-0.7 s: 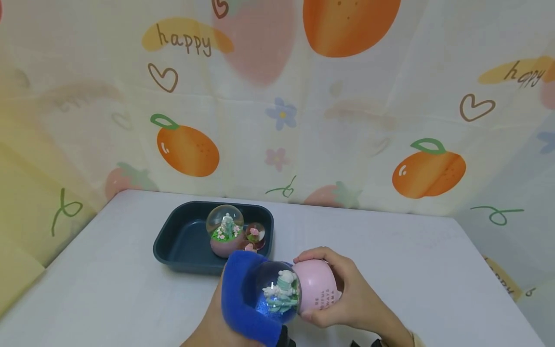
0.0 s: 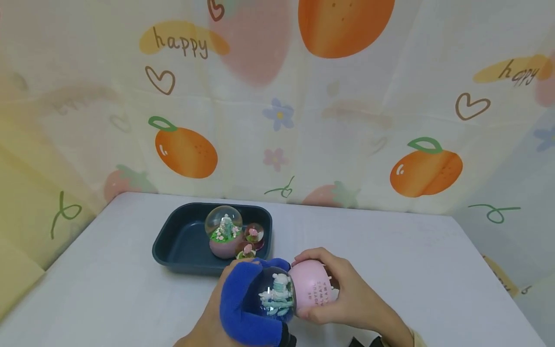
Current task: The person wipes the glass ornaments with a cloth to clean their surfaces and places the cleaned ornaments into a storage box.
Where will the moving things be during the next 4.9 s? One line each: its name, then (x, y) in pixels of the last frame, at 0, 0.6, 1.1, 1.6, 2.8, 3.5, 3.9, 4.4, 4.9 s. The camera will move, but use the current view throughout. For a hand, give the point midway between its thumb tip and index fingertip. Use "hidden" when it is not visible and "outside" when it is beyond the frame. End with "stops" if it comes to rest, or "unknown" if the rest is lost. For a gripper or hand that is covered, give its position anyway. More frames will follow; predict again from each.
snow globe with pink base: (294, 290) (294, 268) (297, 273) (295, 275) (306, 273) (299, 269) (290, 283) (293, 294) (291, 285)
blue cleaning cloth: (244, 310) (246, 295) (257, 300) (258, 302) (250, 293) hidden hidden (235, 291) (236, 292)
left hand: (257, 292) (251, 270) (263, 280) (265, 281) (249, 275) unknown
right hand: (293, 285) (303, 263) (295, 270) (293, 268) (295, 277) (296, 272) (286, 282) stops

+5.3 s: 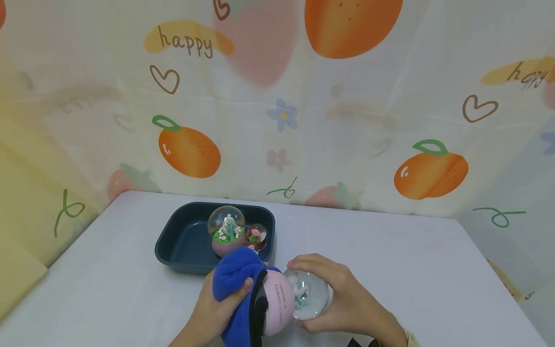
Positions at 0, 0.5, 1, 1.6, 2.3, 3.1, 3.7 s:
snow globe with pink base: (293, 298) (295, 282) (296, 289) (297, 285) (297, 294) (298, 301) (298, 311)
blue cleaning cloth: (240, 293) (246, 293) (236, 289) (242, 288) (250, 297) (253, 302) (250, 302)
left hand: (250, 266) (254, 276) (240, 262) (240, 265) (256, 268) (263, 279) (261, 288)
right hand: (286, 292) (290, 280) (292, 284) (292, 280) (287, 292) (282, 299) (282, 310)

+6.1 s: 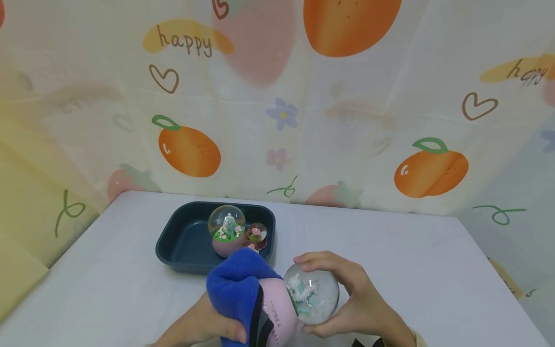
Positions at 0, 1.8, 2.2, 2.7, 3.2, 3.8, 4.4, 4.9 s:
snow globe with pink base: (297, 303) (306, 262) (299, 270) (295, 271) (296, 270) (294, 275) (297, 267) (292, 274)
blue cleaning cloth: (239, 294) (243, 293) (258, 301) (254, 297) (245, 301) (243, 295) (246, 291) (250, 295)
left hand: (251, 292) (250, 277) (254, 285) (256, 282) (248, 285) (238, 270) (244, 267) (252, 274)
right hand: (298, 300) (309, 263) (299, 271) (297, 274) (296, 276) (291, 281) (298, 271) (291, 283)

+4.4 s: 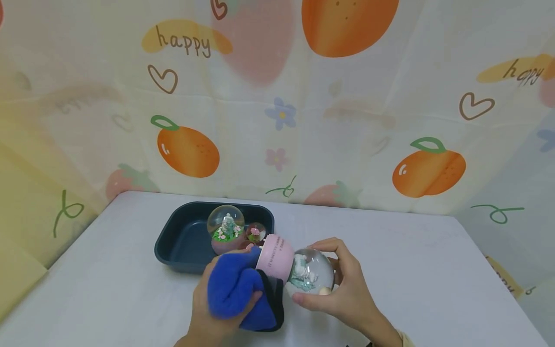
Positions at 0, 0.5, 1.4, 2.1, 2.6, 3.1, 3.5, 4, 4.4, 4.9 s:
snow globe with pink base: (296, 266) (291, 273) (301, 260) (312, 255) (302, 247) (257, 232) (225, 229) (189, 229) (181, 237) (182, 242)
blue cleaning cloth: (245, 290) (249, 294) (240, 289) (254, 299) (263, 310) (260, 310) (259, 310) (259, 314) stops
left hand: (243, 266) (251, 274) (233, 258) (258, 269) (270, 291) (267, 280) (267, 284) (270, 288) (268, 285) (267, 283)
right hand: (297, 270) (290, 283) (304, 262) (313, 253) (301, 248) (252, 233) (216, 227) (182, 228) (171, 236) (168, 242)

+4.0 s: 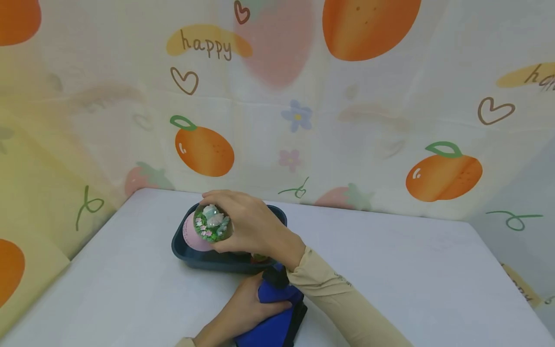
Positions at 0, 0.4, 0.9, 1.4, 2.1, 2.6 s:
snow globe with pink base: (207, 227) (199, 234) (199, 239) (199, 239) stops
left hand: (284, 286) (282, 284) (281, 281) (279, 274) (282, 283) unknown
right hand: (202, 225) (189, 233) (186, 239) (184, 237) (213, 228) unknown

